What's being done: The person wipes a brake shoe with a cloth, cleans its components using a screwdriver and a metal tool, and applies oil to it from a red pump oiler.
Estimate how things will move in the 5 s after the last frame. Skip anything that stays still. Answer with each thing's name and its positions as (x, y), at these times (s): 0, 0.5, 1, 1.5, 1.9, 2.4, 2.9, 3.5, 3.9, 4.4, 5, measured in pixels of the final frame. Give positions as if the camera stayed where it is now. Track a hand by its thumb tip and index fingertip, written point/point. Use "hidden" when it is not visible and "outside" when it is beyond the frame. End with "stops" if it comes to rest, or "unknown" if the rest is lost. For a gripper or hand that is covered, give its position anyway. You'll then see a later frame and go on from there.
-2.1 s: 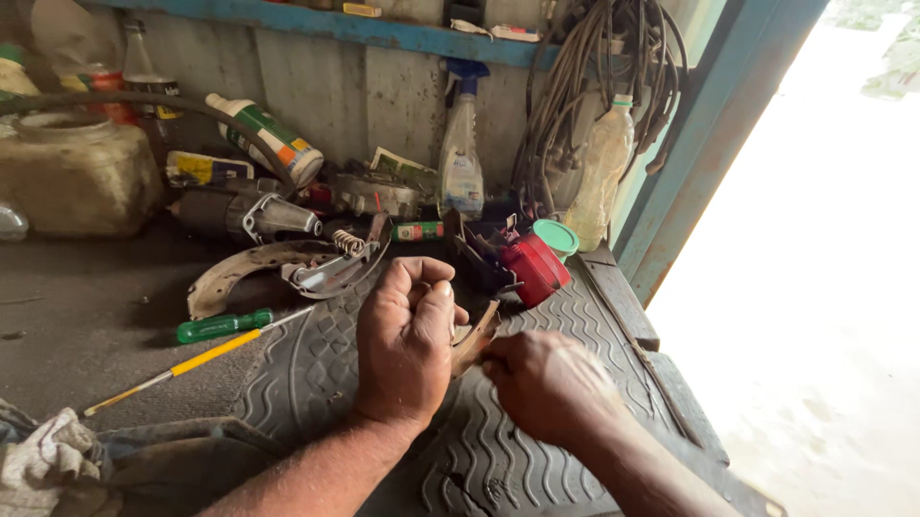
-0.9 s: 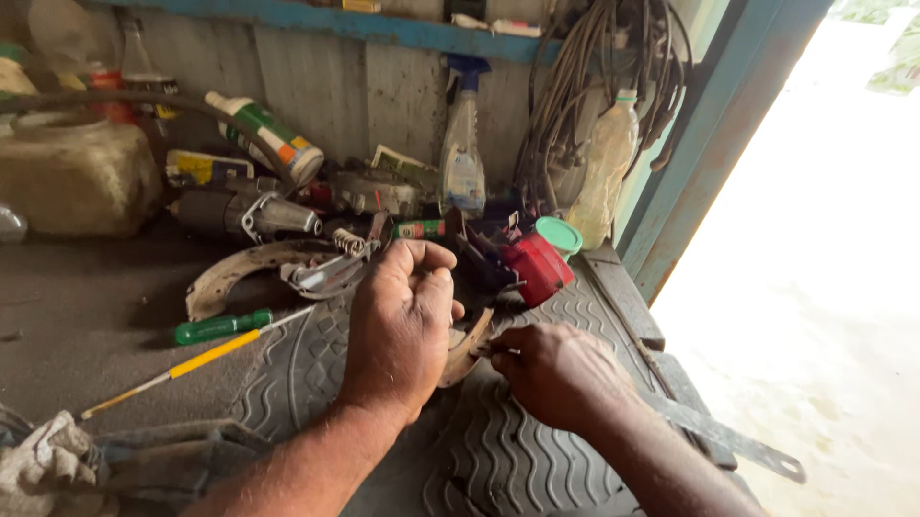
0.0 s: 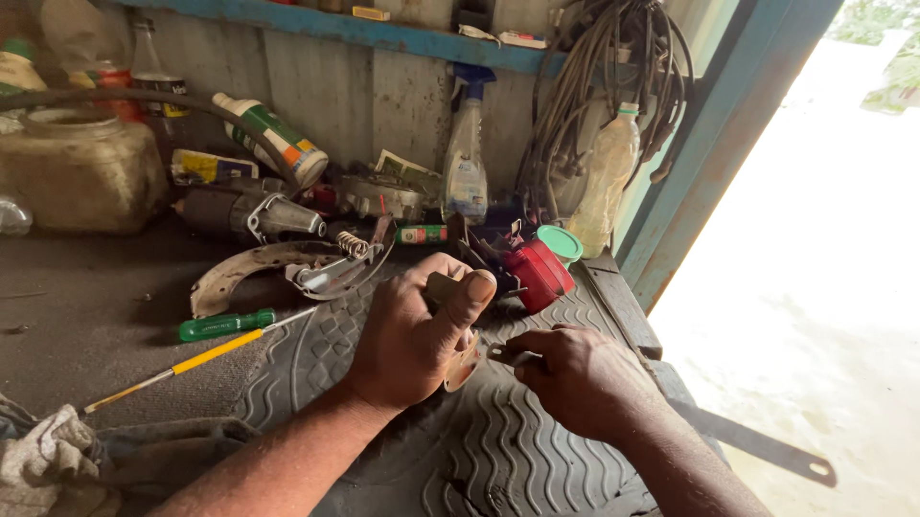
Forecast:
curved rusty brake shoe: (461, 359) (486, 336) (478, 348) (467, 361) (453, 349) (451, 353) (456, 359) (449, 353) stops
flat metal hacksaw blade: (697, 421) (672, 358) (676, 346) (669, 352) (651, 360) (654, 358) (647, 353) (651, 369) (649, 381) (654, 375) (659, 367)
left hand: (487, 279)/(470, 310) (512, 306)/(498, 329) (496, 284)/(484, 333) (483, 275)/(478, 331) (451, 239)/(463, 306) (449, 236)/(459, 307) (464, 255)/(465, 315) (445, 251)/(461, 311) (440, 254)/(459, 312) (436, 258)/(458, 309) (426, 284)/(457, 314)
right hand: (521, 369)/(507, 348) (511, 363)/(493, 348) (513, 362)/(502, 352) (507, 363)/(496, 354) (495, 375)/(480, 363) (501, 368)/(482, 353) (488, 375)/(468, 365) (495, 385)/(477, 372) (487, 385)/(469, 370) (477, 394)/(452, 375) (503, 361)/(485, 352)

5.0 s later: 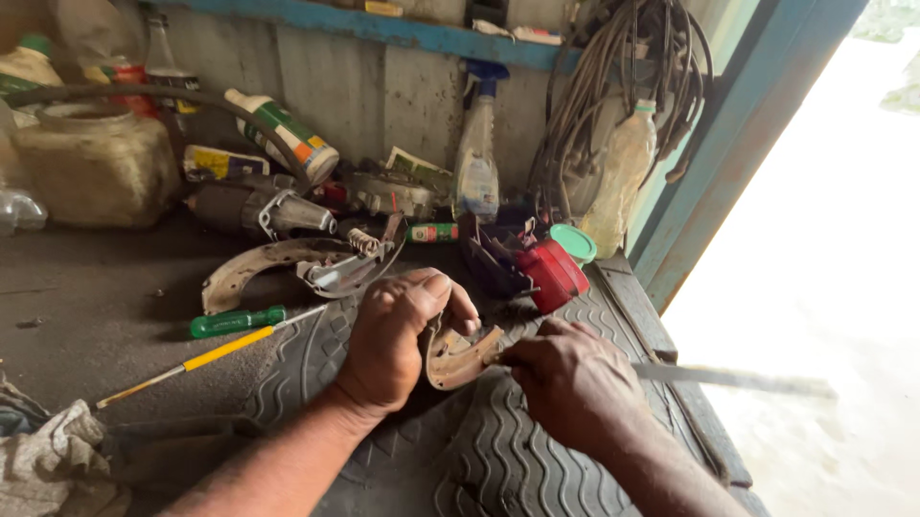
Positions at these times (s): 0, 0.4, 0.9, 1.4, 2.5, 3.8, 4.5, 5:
curved rusty brake shoe: (454, 359) (469, 362) (475, 355) (483, 360) (495, 331) (468, 334) (468, 334) (430, 303)
flat metal hacksaw blade: (673, 373) (680, 382) (666, 407) (652, 392) (658, 395) (653, 382) hidden hidden
dirty off-white and gray cloth bundle: (57, 462) (57, 462) (57, 462) (57, 462) (57, 462) outside (38, 384) (38, 384)
left hand: (439, 286)/(469, 317) (464, 305)/(490, 302) (453, 303)/(478, 288) (471, 337)/(496, 327) (503, 359)/(508, 316) outside (430, 284)/(412, 285) (433, 285)/(436, 271)
right hand: (514, 365)/(496, 355) (513, 365)/(493, 351) (493, 400)/(468, 370) (498, 381)/(491, 365) (492, 380)/(505, 383) (512, 380)/(499, 366) (510, 389)/(497, 364) (516, 377)/(503, 362)

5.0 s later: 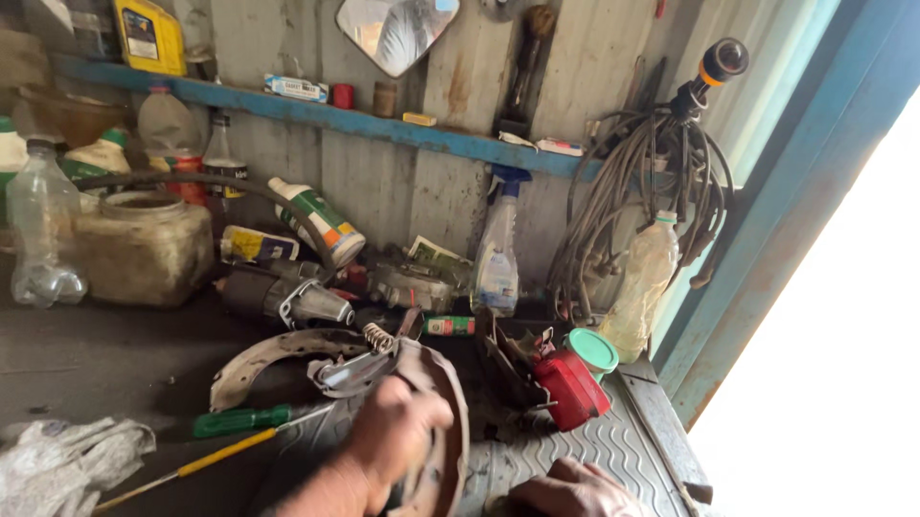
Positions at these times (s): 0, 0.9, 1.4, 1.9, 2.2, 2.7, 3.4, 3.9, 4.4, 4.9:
curved rusty brake shoe: (438, 428) (423, 432) (420, 431) (414, 434) (414, 446) (408, 468) (413, 491) outside stops
curled red sandpaper with green backing: hidden hidden hidden hidden hidden (482, 372) (568, 481) outside (472, 504) (289, 418)
worn tan sandpaper piece: hidden hidden hidden hidden hidden (530, 435) outside outside outside (532, 489)
left hand: (443, 408)/(448, 388) (429, 388)/(420, 375) (427, 381)/(418, 366) (420, 377)/(418, 368) (420, 378)/(414, 367) (399, 362)/(400, 369) (391, 373)/(421, 386) (463, 436)/(446, 394) (484, 458)/(482, 435) (287, 358)/(288, 341)
right hand: outside/(516, 497) (531, 355)/(539, 351) (546, 350)/(531, 347) (538, 357)/(517, 346) (525, 344)/(535, 325) (511, 351)/(501, 335) (619, 441)/(596, 434) (544, 478)/(524, 454) outside/(513, 432) (568, 474)/(549, 429)

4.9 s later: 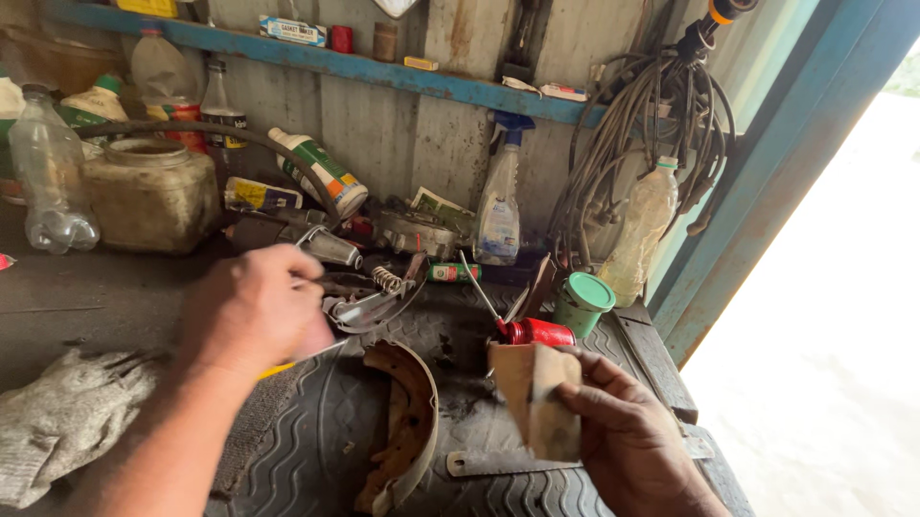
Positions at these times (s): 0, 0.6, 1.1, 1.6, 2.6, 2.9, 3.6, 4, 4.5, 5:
curved rusty brake shoe: (405, 424) (405, 424) (405, 424) (419, 439) (469, 452) (527, 486) (522, 450) (513, 463) (521, 449) (508, 459)
curled red sandpaper with green backing: (316, 339) (180, 342) stops
worn tan sandpaper piece: (536, 399) (534, 415) (540, 405) (565, 407) (571, 402) (651, 416) (563, 442) (506, 441) (562, 427) (507, 433)
left hand: (310, 288)/(310, 274) (535, 388)/(533, 386) (494, 386)/(464, 367) (451, 407)/(438, 342) (469, 434)/(510, 447) outside/(541, 488) (500, 495)/(508, 474) (501, 501)/(514, 474) (508, 502)/(515, 468) (509, 491)/(510, 474)
right hand: (569, 384)/(552, 350) (545, 403)/(548, 384) (554, 387)/(541, 371) (577, 390)/(565, 381) (580, 407)/(577, 388) (666, 421)/(655, 394) (591, 472)/(567, 433) (559, 480)/(534, 440) (567, 438)/(550, 415) (546, 471)/(530, 441)

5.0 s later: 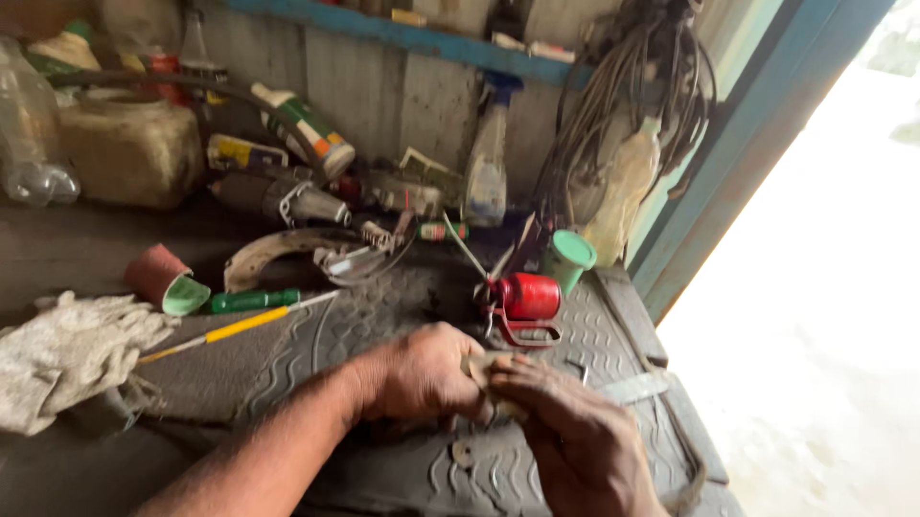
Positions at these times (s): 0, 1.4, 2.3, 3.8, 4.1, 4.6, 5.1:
curved rusty brake shoe: (486, 391) (470, 409) (500, 406) (398, 416) (399, 398) (423, 367) (435, 372)
worn tan sandpaper piece: (486, 368) (504, 374) (520, 370) hidden (421, 484) (575, 371) (469, 374)
left hand: (487, 418)/(488, 408) (485, 419)/(474, 387) (457, 443)/(468, 408) (435, 368)/(419, 336) (428, 355)/(430, 367) (439, 345)/(453, 372) (428, 423)/(454, 381)
right hand: (520, 400)/(506, 374) (499, 415)/(481, 395) (544, 397)/(528, 364) (437, 488)/(422, 487) (427, 477)/(413, 460) (590, 361)/(578, 344) (490, 410)/(475, 384)

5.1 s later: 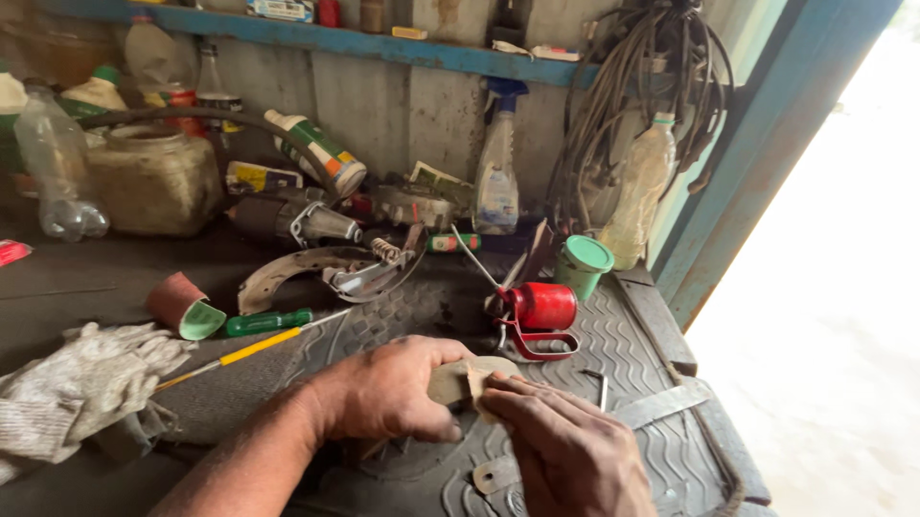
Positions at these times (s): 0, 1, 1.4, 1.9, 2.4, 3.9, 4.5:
curved rusty brake shoe: (451, 383) (461, 395) (474, 410) (483, 404) (479, 415) (490, 394) (494, 395)
worn tan sandpaper piece: (486, 385) (504, 365) (503, 371) (507, 368) (507, 385) (527, 369) (531, 370)
left hand: (447, 437)/(474, 391) (449, 454)/(476, 407) (447, 468)/(491, 411) (454, 460)/(497, 413) (448, 470)/(484, 425) (466, 449)/(459, 420) (465, 452)/(476, 421)
right hand: (511, 422)/(492, 395) (532, 390)/(518, 359) (526, 390)/(516, 366) (538, 382)/(529, 367) (530, 395)/(518, 382) (545, 378)/(528, 359) (550, 381)/(530, 354)

